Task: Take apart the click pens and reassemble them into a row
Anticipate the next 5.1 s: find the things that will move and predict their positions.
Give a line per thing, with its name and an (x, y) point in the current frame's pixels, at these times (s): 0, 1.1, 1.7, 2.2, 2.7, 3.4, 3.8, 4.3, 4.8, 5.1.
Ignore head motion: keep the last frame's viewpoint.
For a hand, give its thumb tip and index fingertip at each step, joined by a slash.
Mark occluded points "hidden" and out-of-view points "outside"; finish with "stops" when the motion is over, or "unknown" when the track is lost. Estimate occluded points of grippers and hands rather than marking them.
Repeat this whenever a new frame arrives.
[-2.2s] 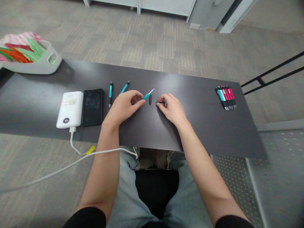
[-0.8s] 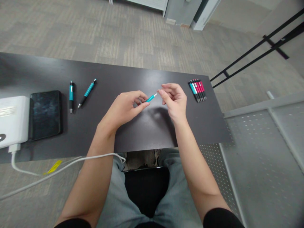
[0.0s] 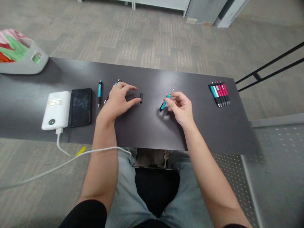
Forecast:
black pen grip: (141, 98) (151, 88) (154, 94) (156, 94) (156, 95) (155, 94) (154, 94) (155, 94) (155, 95) (154, 92)
white ink refill: (170, 94) (159, 97) hidden hidden hidden hidden hidden hidden hidden hidden
small metal spring: (171, 92) (157, 95) hidden hidden hidden hidden hidden hidden hidden hidden
left hand: (138, 100)/(136, 90) (152, 83)/(141, 82) (158, 92)/(147, 87) (162, 97)/(152, 93) (163, 99)/(153, 94) (162, 98)/(152, 94) stops
right hand: (161, 101)/(168, 98) (155, 105)/(158, 102) (157, 103)/(157, 101) (159, 101)/(163, 100) (162, 98)/(160, 103) (163, 97)/(161, 104) (157, 103)/(161, 101) (158, 101)/(161, 100) (159, 101)/(158, 106) (160, 99)/(161, 100)

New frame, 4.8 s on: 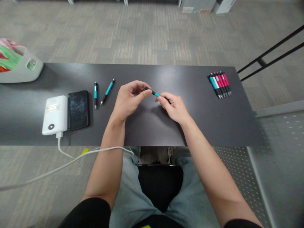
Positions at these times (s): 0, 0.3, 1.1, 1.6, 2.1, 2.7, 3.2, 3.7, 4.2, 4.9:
left hand: (158, 92)/(149, 91) (157, 92)/(147, 89) (157, 93)/(150, 91) (133, 98)/(130, 93) (146, 88)/(139, 88) (148, 88)/(140, 90) (149, 91)/(141, 88) (150, 92)/(141, 88) (150, 87)/(143, 96) (150, 87)/(144, 93)
right hand: (155, 98)/(155, 103) (155, 96)/(158, 96) (158, 95)/(160, 96) (157, 94)/(162, 94) (155, 96)/(160, 95) (154, 97)/(159, 96) (155, 96)/(159, 99) (155, 95)/(158, 101) (155, 96)/(159, 99) (154, 98)/(156, 98)

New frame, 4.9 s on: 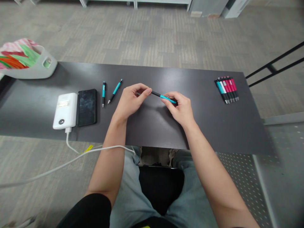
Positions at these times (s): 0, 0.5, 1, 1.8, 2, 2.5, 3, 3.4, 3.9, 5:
teal pen barrel: (169, 99) (170, 99) (172, 96) (204, 90) (207, 88) (206, 92) (189, 102) (188, 105) (186, 98) (181, 100)
black pen grip: (156, 94) (158, 94) (159, 91) (193, 105) (195, 107) (190, 107) (181, 92) (184, 96) (178, 89) (174, 88)
silver pen tip cone: (151, 91) (153, 91) (154, 88) (188, 111) (190, 113) (185, 111) (177, 84) (181, 87) (174, 83) (170, 81)
left hand: (157, 89)/(150, 95) (157, 88)/(152, 93) (157, 87)/(154, 91) (161, 96)/(158, 98) (163, 98)/(160, 99) (184, 114)/(180, 102) (191, 90)/(188, 90) (194, 92)/(197, 86) (191, 82)/(184, 90) (184, 82)/(173, 86)
right hand: (160, 100)/(162, 100) (163, 96)/(161, 101) (163, 96)/(167, 96) (204, 79)/(208, 71) (204, 83)/(219, 65) (201, 89)/(212, 77) (185, 102)/(183, 106) (186, 102)/(176, 113) (177, 99)/(174, 102) (174, 99)/(175, 98)

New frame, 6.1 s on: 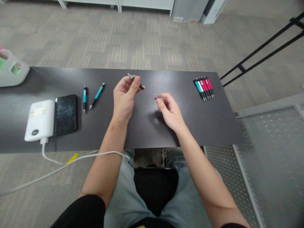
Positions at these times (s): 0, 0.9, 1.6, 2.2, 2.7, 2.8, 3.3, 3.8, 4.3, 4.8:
teal pen barrel: (161, 103) (160, 106) (159, 106) (159, 101) (166, 109) (169, 110) (172, 112) (173, 113) (174, 114) (179, 97)
black pen grip: (138, 84) hidden hidden hidden (136, 100) stops
white ink refill: (156, 98) hidden hidden hidden (121, 79) (119, 76) (123, 77) (125, 77) (126, 78) (120, 78)
small metal spring: (155, 97) hidden hidden hidden (110, 72) (109, 70) (114, 71) (116, 70) (117, 71) (108, 70)
silver pen tip cone: (131, 77) hidden hidden hidden (139, 95) stops
left hand: (142, 74)/(138, 81) (163, 94)/(156, 94) (161, 88)/(152, 90) (160, 92)/(154, 93) (99, 70)/(104, 67) (72, 47)/(76, 37) (100, 67)/(109, 65) (100, 61)/(111, 65) (101, 69)/(110, 66) (93, 64)/(101, 66)
right hand: (154, 99)/(155, 100) (158, 96)/(155, 101) (156, 97)/(154, 101) (156, 102)/(156, 101) (161, 119)/(163, 108) (162, 121)/(163, 111) (162, 118)/(165, 107) (163, 129)/(166, 112) (160, 124)/(166, 110) (176, 102)/(181, 96)

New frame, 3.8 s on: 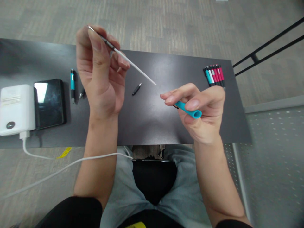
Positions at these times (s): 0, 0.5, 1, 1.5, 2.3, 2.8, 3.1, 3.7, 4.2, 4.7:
teal pen barrel: (187, 109) (186, 110) (194, 88) (184, 89) (186, 109) (183, 103) (170, 107) (173, 106) (175, 107) (185, 102)
black pen grip: (136, 91) (136, 91) (136, 91) (136, 91) (136, 91) (136, 91) (136, 91) (127, 80) (121, 94) (125, 97)
white ink refill: (123, 56) (124, 57) (117, 58) (141, 76) (138, 108) (139, 104) stops
small metal spring: (110, 46) (111, 46) (98, 43) hidden hidden hidden (133, 109) stops
silver pen tip cone: (140, 84) (140, 84) (140, 84) (140, 84) (140, 84) (140, 84) (140, 84) (123, 70) (128, 91) (131, 93)
left hand: (85, 27)/(103, 37) (86, 37)/(102, 38) (74, 30)/(89, 38) (139, 57)/(135, 64) (127, 111)/(126, 112) (129, 109)/(127, 107) (127, 93)/(124, 89) (126, 79)/(125, 78) (125, 96)/(125, 93) (128, 98)/(126, 94)
right hand: (174, 130)/(175, 107) (168, 122)/(174, 103) (191, 94)/(197, 86) (179, 94)/(184, 89) (182, 106)/(182, 103) (176, 104)/(175, 101) (169, 108)/(164, 108) (171, 108)/(169, 103) (169, 109)/(169, 109) (180, 103)/(179, 99)

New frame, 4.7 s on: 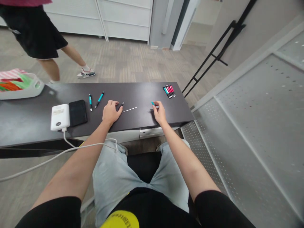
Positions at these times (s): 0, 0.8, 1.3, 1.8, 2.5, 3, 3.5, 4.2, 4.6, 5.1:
teal pen barrel: (154, 104) (156, 104) (154, 105) (150, 92) (153, 93) (154, 96) (155, 97) (151, 101) stops
black pen grip: (120, 106) (119, 107) (119, 106) (120, 106) (126, 101) (126, 101) (126, 101) (126, 101) (126, 101) hidden
white ink refill: (129, 110) (129, 110) (129, 110) (129, 110) (132, 93) (140, 96) (141, 98) stops
small metal spring: (125, 111) (125, 111) (125, 111) hidden hidden hidden hidden hidden (141, 100) hidden
left hand: (122, 107)/(120, 105) (122, 107)/(120, 105) (122, 106)/(121, 106) (122, 108)/(119, 105) (127, 95)/(124, 97) (134, 97)/(133, 98) (134, 100)/(134, 100) (141, 101)/(139, 103) (144, 103)/(142, 98) (141, 99)/(140, 100)
right hand: (152, 105)/(151, 104) (154, 103)/(154, 103) (153, 105)/(156, 102) (148, 93)/(152, 92) (151, 95)/(150, 92) (152, 97)/(150, 96) (152, 98)/(151, 96) (150, 102)/(147, 100) (147, 102)/(145, 100) (147, 102)/(145, 100)

